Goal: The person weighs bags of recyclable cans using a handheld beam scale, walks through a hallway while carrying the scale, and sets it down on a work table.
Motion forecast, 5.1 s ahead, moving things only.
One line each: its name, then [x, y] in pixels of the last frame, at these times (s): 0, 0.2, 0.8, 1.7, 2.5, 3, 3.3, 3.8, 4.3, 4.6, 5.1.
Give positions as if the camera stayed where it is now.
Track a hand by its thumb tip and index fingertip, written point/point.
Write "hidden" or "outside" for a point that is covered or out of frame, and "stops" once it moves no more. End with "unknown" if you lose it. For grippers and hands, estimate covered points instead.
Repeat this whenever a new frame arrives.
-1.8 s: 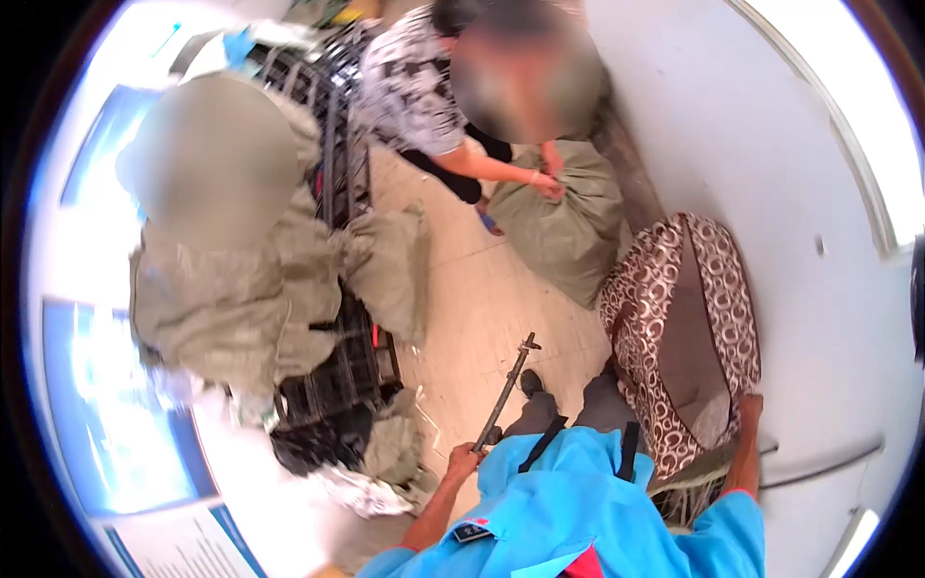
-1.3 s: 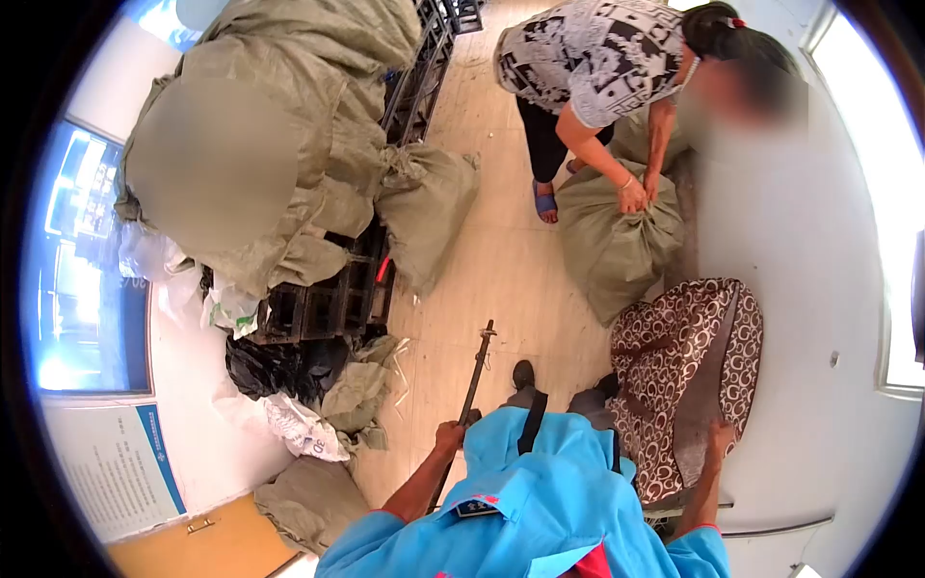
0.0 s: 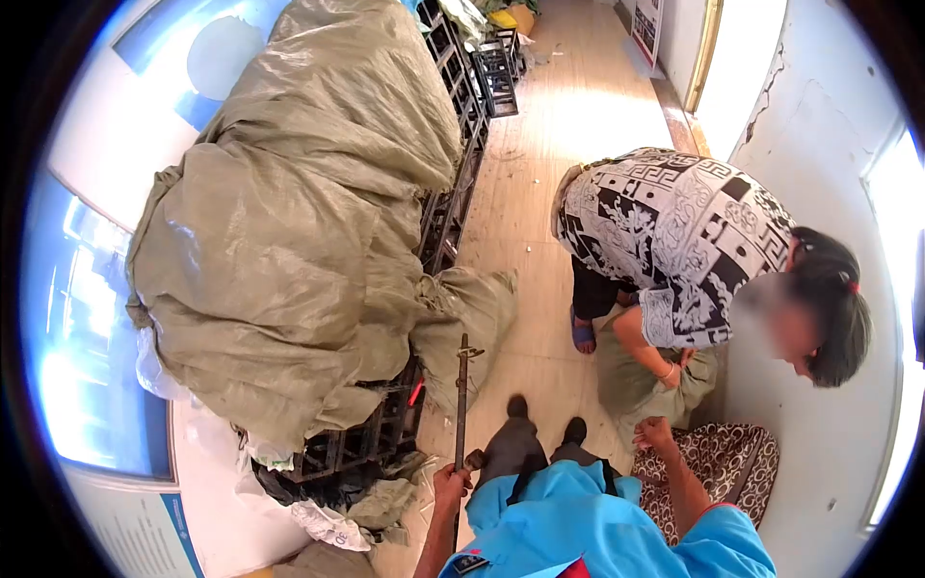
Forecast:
dark handheld beam scale rod: [460, 441] [452, 388] [454, 269] [487, 148] [492, 131] [517, 94] [532, 64] [542, 29] [545, 13] [542, 4] outside
left hand: [467, 470]/[468, 473] [454, 417]/[455, 424] [457, 281]/[456, 285] [479, 159]/[476, 161] [491, 132]/[486, 139] [518, 95]/[515, 102] [526, 65]/[524, 70] [542, 30]/[539, 32] [545, 12]/[545, 15] [542, 3]/[541, 6] outside
right hand: [642, 424]/[637, 429] [641, 422]/[640, 426] [579, 407]/[576, 410] [596, 279]/[594, 286] [593, 123]/[595, 130] [584, 57]/[583, 60] [606, 54]/[605, 57] [606, 44]/[608, 46] [614, 12]/[609, 13] [592, 6]/[592, 8] outside

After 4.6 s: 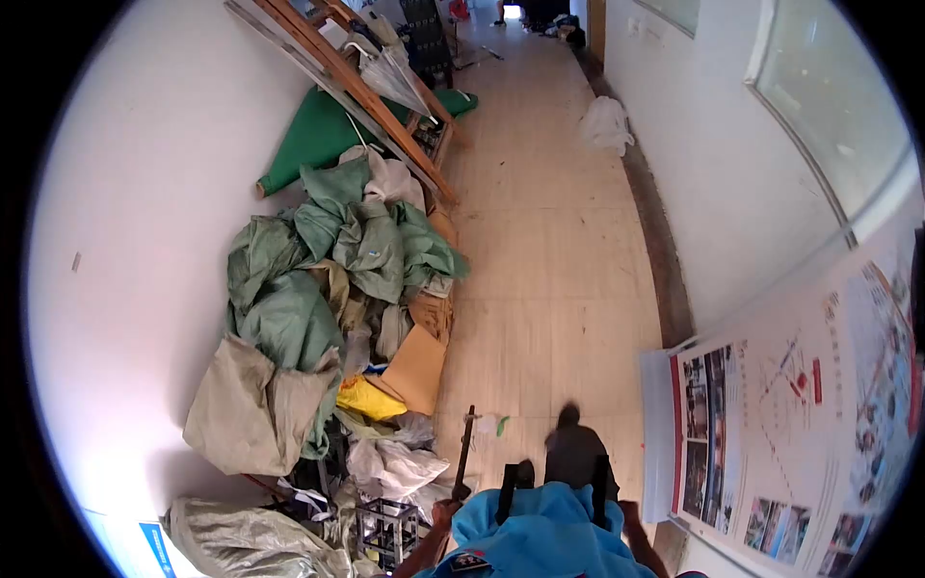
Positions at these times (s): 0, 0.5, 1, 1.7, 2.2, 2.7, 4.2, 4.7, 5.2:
dark handheld beam scale rod: [461, 470] [473, 281] [484, 175] [483, 87] [493, 62] [491, 35] [481, 2] [467, 4] outside
left hand: [460, 503]/[457, 504] [477, 299]/[481, 311] [483, 187]/[481, 193] [486, 90]/[488, 93] [493, 63]/[493, 65] [489, 35]/[492, 38] [485, 1]/[485, 2] [470, 2]/[469, 4] outside
right hand: [613, 504]/[611, 506] [648, 278]/[644, 290] [609, 177]/[606, 184] [581, 81]/[578, 84] [558, 51]/[556, 53] [551, 42]/[550, 45] [521, 1]/[522, 2] [505, 5]/[505, 6] [479, 2]/[479, 2]

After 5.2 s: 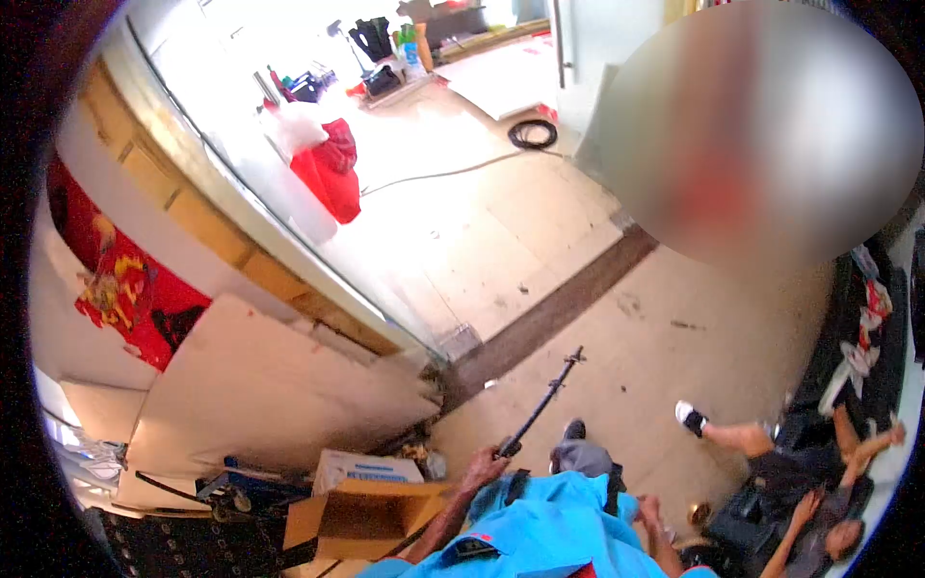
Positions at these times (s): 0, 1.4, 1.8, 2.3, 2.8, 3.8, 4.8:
dark handheld beam scale rod: [523, 431] [458, 121] [402, 109] [350, 119] [315, 131] [241, 165] [182, 230]
left hand: [506, 460]/[502, 454] [495, 110]/[495, 109] [443, 102]/[443, 99] [384, 107]/[384, 105] [326, 119]/[326, 119] [244, 163]/[242, 167] [188, 225]/[190, 227]
right hand: [635, 492]/[631, 496] [499, 100]/[506, 112] [444, 91]/[447, 98] [380, 96]/[385, 102] [322, 114]/[327, 116] [239, 159]/[243, 160] [255, 192]/[260, 190]

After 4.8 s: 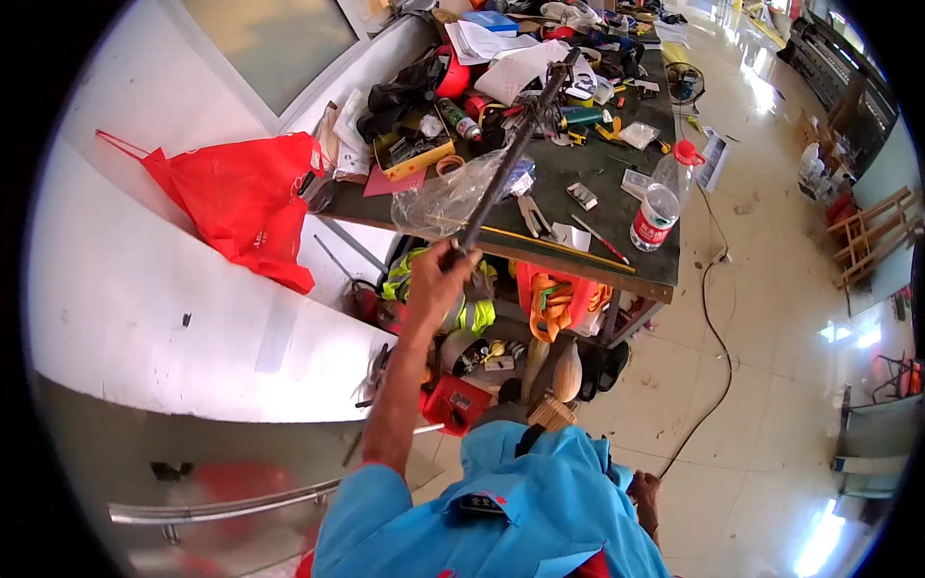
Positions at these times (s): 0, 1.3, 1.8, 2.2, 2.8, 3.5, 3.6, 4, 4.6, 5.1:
dark handheld beam scale rod: [474, 224] [467, 118] [460, 128] [456, 135] [451, 134] [448, 134] [450, 133] [443, 137] [417, 171] [417, 171]
left hand: [476, 258]/[469, 262] [462, 118]/[459, 120] [451, 129]/[447, 125] [445, 131]/[441, 127] [438, 141]/[434, 127] [395, 198]/[394, 195] [398, 194]/[396, 190] [393, 219]/[385, 204] [487, 462]/[486, 463] [494, 526]/[490, 528]
right hand: [639, 472]/[632, 481] [598, 446]/[590, 454] [599, 434]/[592, 443] [597, 436]/[590, 445] [577, 467]/[568, 474] [576, 464]/[570, 469] [576, 467]/[572, 471] [588, 476]/[584, 478] [644, 477]/[640, 482] [656, 462]/[652, 468]

